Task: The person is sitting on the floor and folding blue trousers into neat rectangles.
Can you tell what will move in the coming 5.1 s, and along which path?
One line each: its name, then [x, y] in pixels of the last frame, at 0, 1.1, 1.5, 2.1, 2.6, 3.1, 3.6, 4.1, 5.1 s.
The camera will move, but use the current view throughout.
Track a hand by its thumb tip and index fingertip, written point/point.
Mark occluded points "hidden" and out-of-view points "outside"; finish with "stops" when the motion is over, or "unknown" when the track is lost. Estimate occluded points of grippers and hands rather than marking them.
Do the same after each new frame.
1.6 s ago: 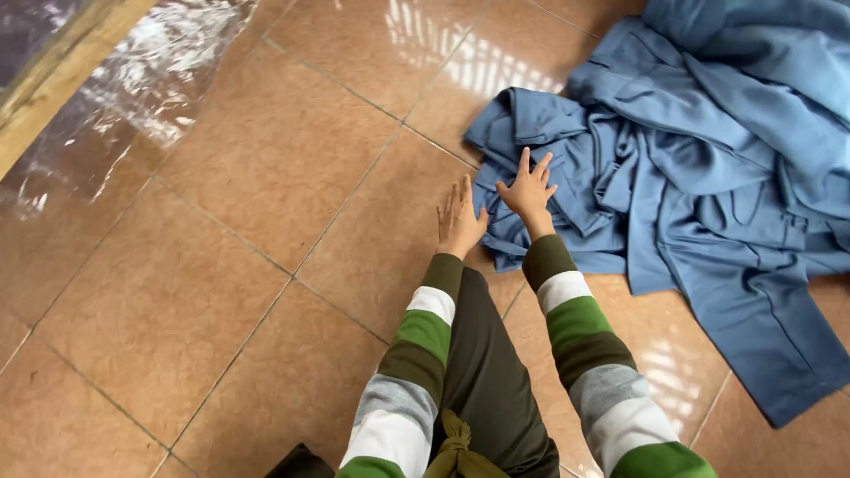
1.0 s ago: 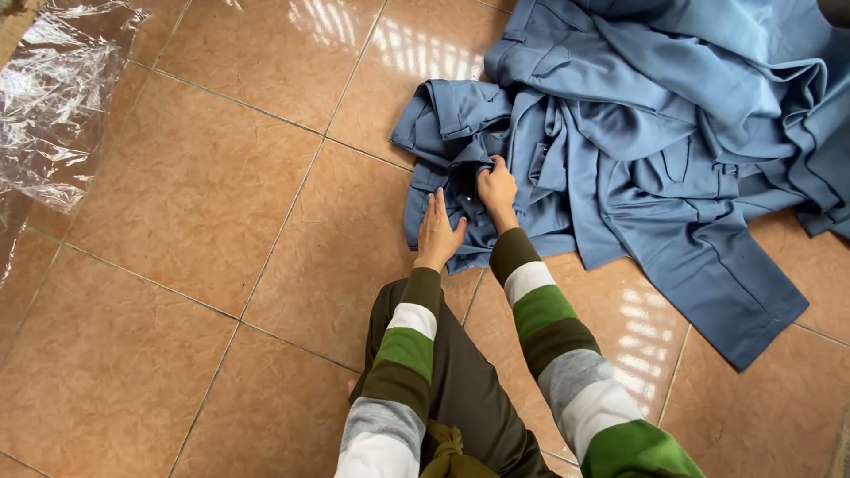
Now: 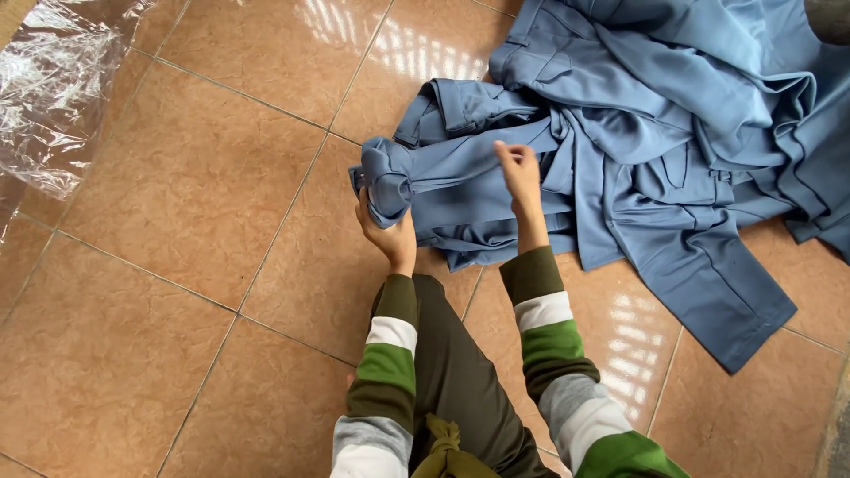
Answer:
blue trousers: [445, 179] [444, 155] [323, 176] [172, 317] [204, 390] [212, 391] [208, 414] [207, 395] [179, 426]
left hand: [407, 191]/[364, 182] [460, 210]/[417, 184] [355, 219]/[316, 214] [187, 351]/[110, 409] [167, 440]/[123, 444] [185, 435]/[120, 439] outside/[145, 453] outside/[97, 465] [61, 469]/[72, 435]
right hand: [495, 140]/[503, 147] [433, 150]/[432, 125] [304, 251]/[284, 218] [160, 304]/[203, 278] [225, 389]/[176, 325] [195, 356]/[188, 319] [185, 403]/[177, 369] [214, 319]/[212, 332] [136, 466]/[115, 451]

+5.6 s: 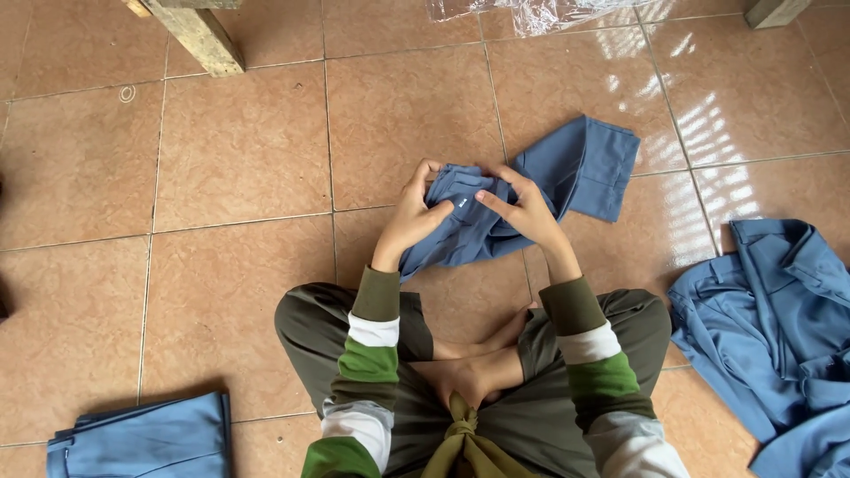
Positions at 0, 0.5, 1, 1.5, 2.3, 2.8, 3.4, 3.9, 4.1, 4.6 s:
blue trousers: [494, 219] [525, 204] [488, 221] [467, 211] [469, 153] [483, 192] [445, 196] [434, 197] [419, 199] [396, 192]
left hand: [450, 203]/[449, 168] [466, 177]/[439, 163] [420, 165]/[397, 180] [305, 116]/[296, 140] [323, 154]/[327, 165] [441, 236]/[415, 214] [377, 237]/[350, 215] [417, 245]/[396, 223] [393, 240]/[369, 221] [432, 237]/[387, 223]
right hand: [477, 194]/[477, 166] [457, 204]/[474, 203] [482, 249]/[499, 207] [523, 236]/[531, 223] [585, 168]/[580, 173] [513, 234]/[513, 246] [469, 259]/[467, 254] [491, 237]/[489, 216] [516, 225]/[537, 209] [515, 248]/[532, 215]

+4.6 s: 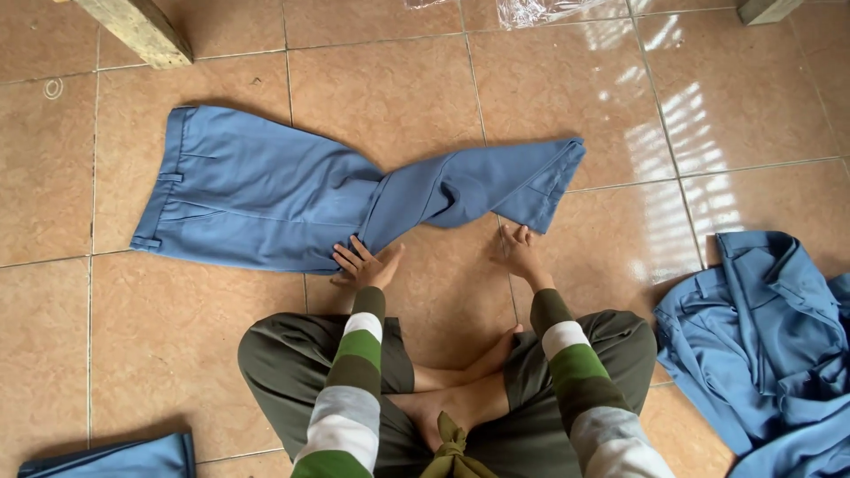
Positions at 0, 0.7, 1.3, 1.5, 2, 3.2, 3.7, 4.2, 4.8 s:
blue trousers: [359, 202] [355, 202] [347, 207] [348, 213] [347, 209] [355, 210] [340, 208] [322, 224] [329, 232]
left hand: [399, 251]/[350, 236] [418, 279]/[358, 242] [419, 280]/[358, 243] [419, 281]/[360, 243] [417, 286]/[356, 246] [409, 286]/[353, 246] [329, 254]/[298, 233] [306, 271]/[301, 265] [336, 202]/[336, 179]
right hand: [486, 261]/[505, 225] [483, 187]/[483, 143] [501, 151]/[515, 139] [525, 219]/[530, 204] [479, 189]/[521, 166] [565, 211]/[543, 221] [506, 238]/[517, 236] [482, 253]/[492, 257] [462, 252]/[478, 225]

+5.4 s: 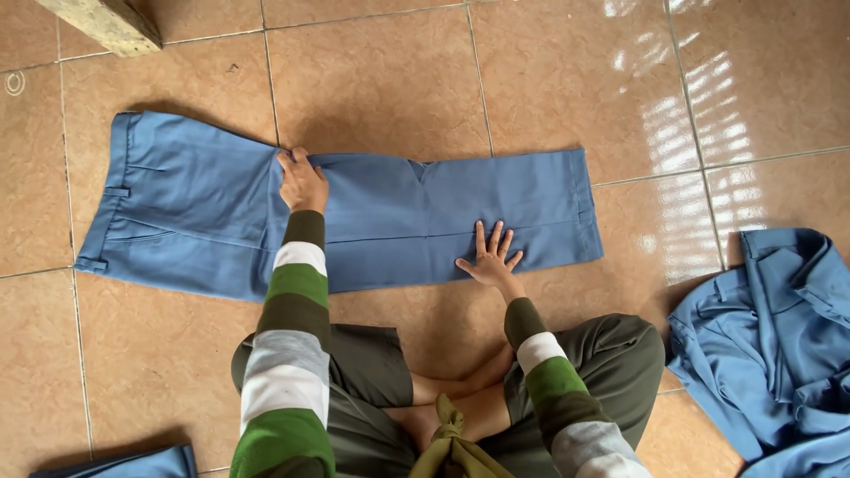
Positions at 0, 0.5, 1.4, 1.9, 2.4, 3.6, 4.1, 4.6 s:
blue trousers: [339, 219] [332, 214] [332, 214] [332, 214] [332, 214] [332, 214] [330, 218] [301, 215]
left hand: [318, 170]/[302, 156] [396, 242]/[374, 215] [404, 246]/[381, 218] [408, 244]/[389, 227] [400, 246]/[384, 223] [404, 247]/[383, 223] stops
right hand: [458, 260]/[480, 223] [457, 259]/[479, 220] [489, 215]/[500, 186] [421, 204]/[427, 175] [466, 157]/[486, 129] [461, 196]/[468, 168] [556, 189]/[573, 187] [465, 197]/[477, 173]

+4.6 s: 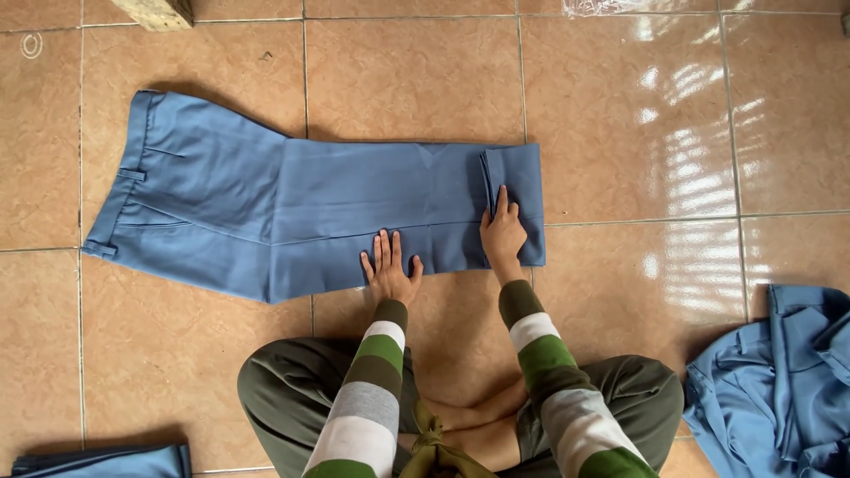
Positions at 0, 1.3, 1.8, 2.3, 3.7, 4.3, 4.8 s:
blue trousers: [319, 212] [362, 200] [393, 209] [399, 215] [375, 213] stops
left hand: [415, 258]/[396, 231] [420, 232]/[402, 201] [397, 234]/[376, 206] [410, 248]/[392, 216] [398, 217]/[393, 194] [435, 208]/[420, 181] [434, 209]/[418, 180]
right hand: [489, 210]/[504, 187] [498, 221]/[517, 204] [523, 231]/[551, 210] [510, 223]/[523, 210] [518, 226]/[537, 202] [454, 209]/[463, 180] [503, 172]/[530, 157]

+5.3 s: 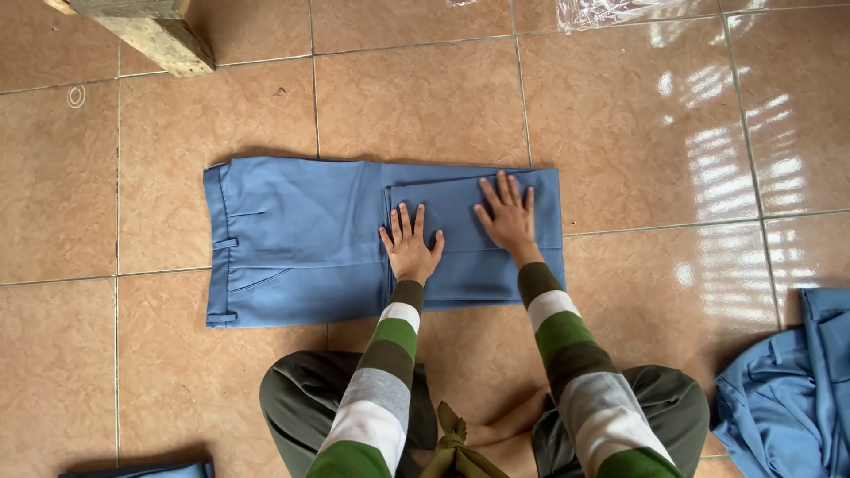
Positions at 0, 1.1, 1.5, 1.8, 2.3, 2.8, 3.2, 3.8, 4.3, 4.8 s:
blue trousers: [380, 240] [380, 240] [372, 238] [379, 243] [455, 238] [474, 235] [459, 238] [435, 242] [420, 239] [421, 238]
left hand: [438, 233]/[421, 204] [364, 257]/[329, 236] [392, 255]/[336, 238] [426, 256]/[372, 240] [470, 259]/[431, 237] [419, 261]/[386, 238] [419, 261]/[386, 237] [419, 233]/[408, 232] [341, 238]/[337, 227] [351, 249]/[332, 227]
right hand: [475, 207]/[481, 180] [548, 245]/[575, 233] [523, 234]/[531, 229] [489, 260]/[490, 252] [567, 256]/[564, 216] [592, 235]/[600, 202] [526, 226]/[539, 207] [415, 257]/[419, 231] [448, 251]/[465, 225] [464, 259]/[483, 229]

